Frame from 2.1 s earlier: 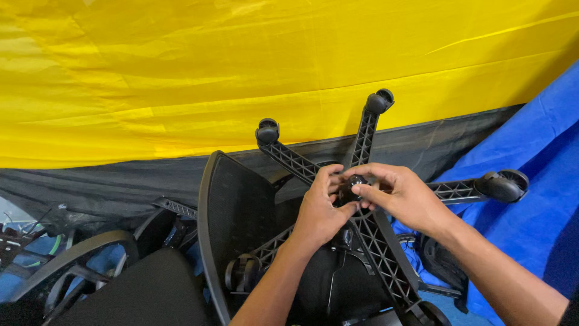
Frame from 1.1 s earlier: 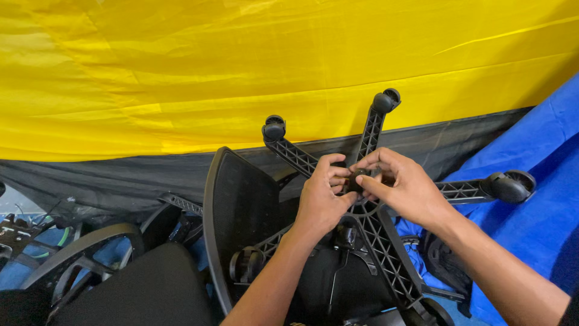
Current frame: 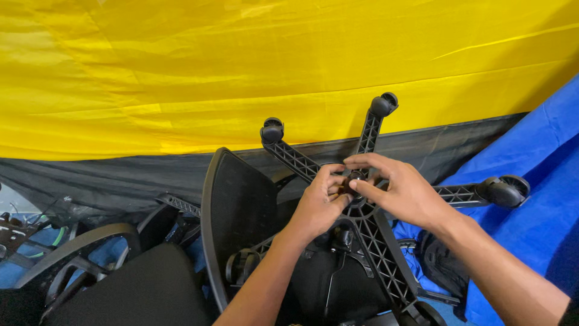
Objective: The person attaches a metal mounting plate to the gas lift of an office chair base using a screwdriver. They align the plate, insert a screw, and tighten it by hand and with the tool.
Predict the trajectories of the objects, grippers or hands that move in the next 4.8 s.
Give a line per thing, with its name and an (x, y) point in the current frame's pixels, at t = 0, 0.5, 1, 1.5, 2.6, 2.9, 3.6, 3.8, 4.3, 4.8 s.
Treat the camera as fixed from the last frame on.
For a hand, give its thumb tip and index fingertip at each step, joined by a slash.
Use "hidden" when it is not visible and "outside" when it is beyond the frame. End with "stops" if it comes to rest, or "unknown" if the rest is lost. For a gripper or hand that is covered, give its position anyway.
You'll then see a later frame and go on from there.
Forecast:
black-handled screwdriver: (356, 179) (355, 182) (357, 180) (355, 178) (350, 178) (349, 175) (354, 171) (350, 169) stops
left hand: (351, 198)/(345, 169) (354, 199)/(348, 168) (358, 198)/(341, 163) (356, 197)/(342, 163) (352, 198)/(337, 165) (344, 192)/(337, 158) (348, 194)/(347, 180) (348, 187)/(343, 165) (324, 162)/(333, 145) (347, 185)/(345, 165)
right hand: (354, 186)/(348, 163) (354, 190)/(351, 163) (352, 182)/(365, 176) (354, 183)/(366, 174) (338, 182)/(356, 175) (344, 179)/(335, 167) (351, 178)/(347, 167) (340, 173)/(365, 173) (341, 163)/(334, 161) (331, 159)/(356, 161)

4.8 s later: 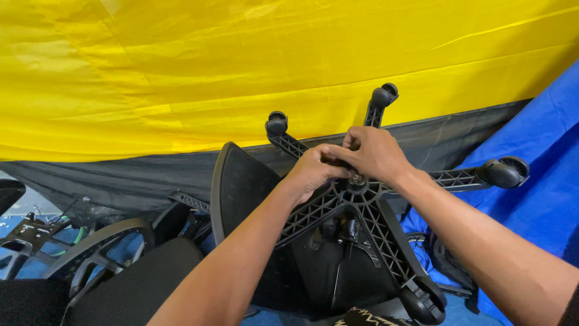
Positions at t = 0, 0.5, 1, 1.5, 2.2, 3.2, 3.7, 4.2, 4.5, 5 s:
right hand: (328, 151)/(353, 153) (338, 161)/(361, 155) (336, 163)/(337, 158) (346, 165)/(337, 148) (343, 170)/(361, 160) (349, 170)/(345, 153) (350, 172)/(352, 160) (345, 167)/(336, 151) (339, 164)/(351, 154) (337, 162)/(355, 155)

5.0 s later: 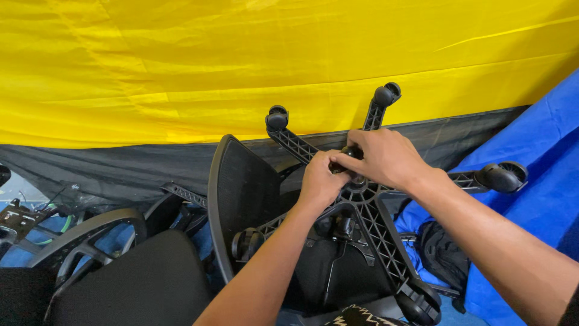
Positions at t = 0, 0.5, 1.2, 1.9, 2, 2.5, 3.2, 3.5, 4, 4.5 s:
left hand: (350, 176)/(346, 158) (355, 177)/(350, 161) (359, 175)/(347, 154) (357, 174)/(345, 155) (358, 176)/(347, 157) (361, 180)/(353, 162) (353, 181)/(350, 159) (348, 184)/(344, 158) (352, 185)/(345, 162) (355, 181)/(346, 159)
right hand: (340, 160)/(358, 154) (339, 157)/(361, 152) (349, 162)/(358, 146) (352, 169)/(351, 151) (361, 168)/(345, 150) (349, 163)/(372, 157) (351, 169)/(348, 153) (341, 169)/(363, 161) (341, 169)/(365, 161) (346, 166)/(341, 153)

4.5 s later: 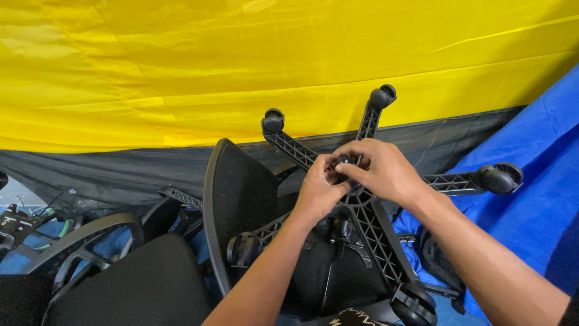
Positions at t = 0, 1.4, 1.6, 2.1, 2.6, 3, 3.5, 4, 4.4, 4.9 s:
black-handled screwdriver: (344, 163) (340, 157) (340, 155) (339, 152) (346, 159) (353, 141) (357, 149) (361, 157) stops
five-leg chair base with gas lift and mounting plate: (355, 190) (355, 190) (355, 190) (355, 190) (355, 190) (348, 179) (351, 181) (344, 173) (338, 171) (352, 175)
left hand: (351, 183)/(342, 161) (345, 176)/(332, 153) (343, 174)/(329, 154) (343, 171)/(330, 154) (342, 176)/(333, 155) (304, 202)/(292, 194) (325, 233)/(308, 208) (347, 233)/(338, 235) (364, 236)/(355, 234) (302, 197)/(295, 190)
right hand: (341, 169)/(337, 155) (325, 161)/(349, 153) (331, 165)/(337, 144) (326, 157)/(353, 148) (340, 171)/(340, 156) (348, 150)/(353, 133) (351, 157)/(354, 138) (353, 166)/(356, 148) stops

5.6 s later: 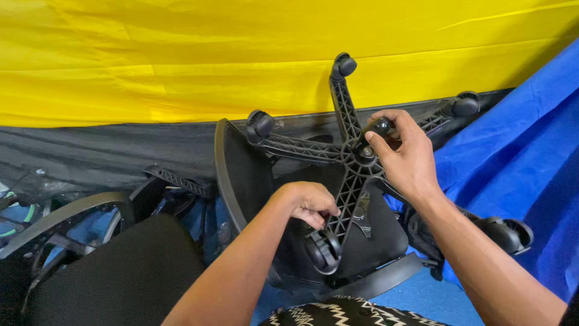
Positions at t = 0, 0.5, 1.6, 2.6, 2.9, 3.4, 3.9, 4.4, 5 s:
black-handled screwdriver: (378, 129) (373, 132) (357, 151) (365, 211) (360, 193) (383, 196) (375, 184) (385, 175) (406, 171)
five-leg chair base with gas lift and mounting plate: (365, 155) (357, 145) (360, 155) (388, 144) (396, 144) (418, 146) (432, 152) (427, 147) (424, 140)
left hand: (339, 214)/(334, 215) (272, 143)/(255, 147) (272, 154)/(275, 157) (303, 148)/(314, 180) (323, 165)/(328, 181) (355, 153)/(360, 170) (383, 145)/(388, 171) (307, 154)/(306, 161) (302, 189)/(298, 193)
right hand: (369, 136)/(376, 121) (364, 140)/(370, 123) (348, 153)/(352, 141) (359, 217)/(366, 211) (353, 193)/(355, 191) (393, 152)/(385, 168) (382, 155)/(375, 160) (391, 144)/(383, 151) (412, 133)/(407, 139)

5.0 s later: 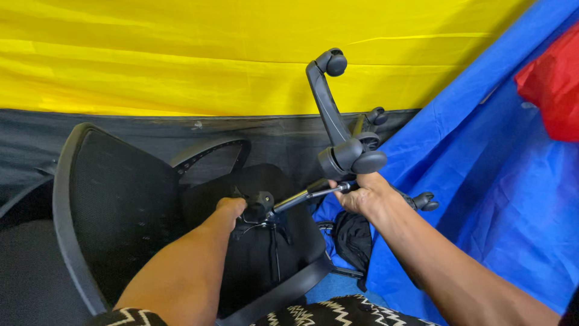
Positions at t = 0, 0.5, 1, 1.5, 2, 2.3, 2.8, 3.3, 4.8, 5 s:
black-handled screwdriver: (340, 188) (352, 190) (366, 164) (380, 155) (366, 165) (372, 153) (381, 154) (382, 147) (351, 249) (347, 250)
five-leg chair base with gas lift and mounting plate: (360, 161) (362, 163) (365, 149) (375, 148) (356, 145) (355, 140) (349, 156) (343, 146) (311, 210) (310, 211)
left hand: (246, 203)/(242, 208) (247, 224)/(247, 230) (229, 219)/(226, 224) (231, 208)/(230, 218) (210, 204)/(213, 212) (190, 180)/(190, 186) (168, 109)/(167, 121) (158, 59)/(149, 85) (244, 105)/(241, 98) (247, 107)/(243, 99)
right hand: (347, 152)/(342, 157) (358, 155)/(344, 158) (371, 126)/(350, 136) (385, 122)/(366, 128) (370, 124)/(355, 131) (378, 116)/(363, 117) (389, 128)/(379, 124) (384, 130)/(383, 118) (348, 228)/(345, 229) (347, 229)/(344, 238)

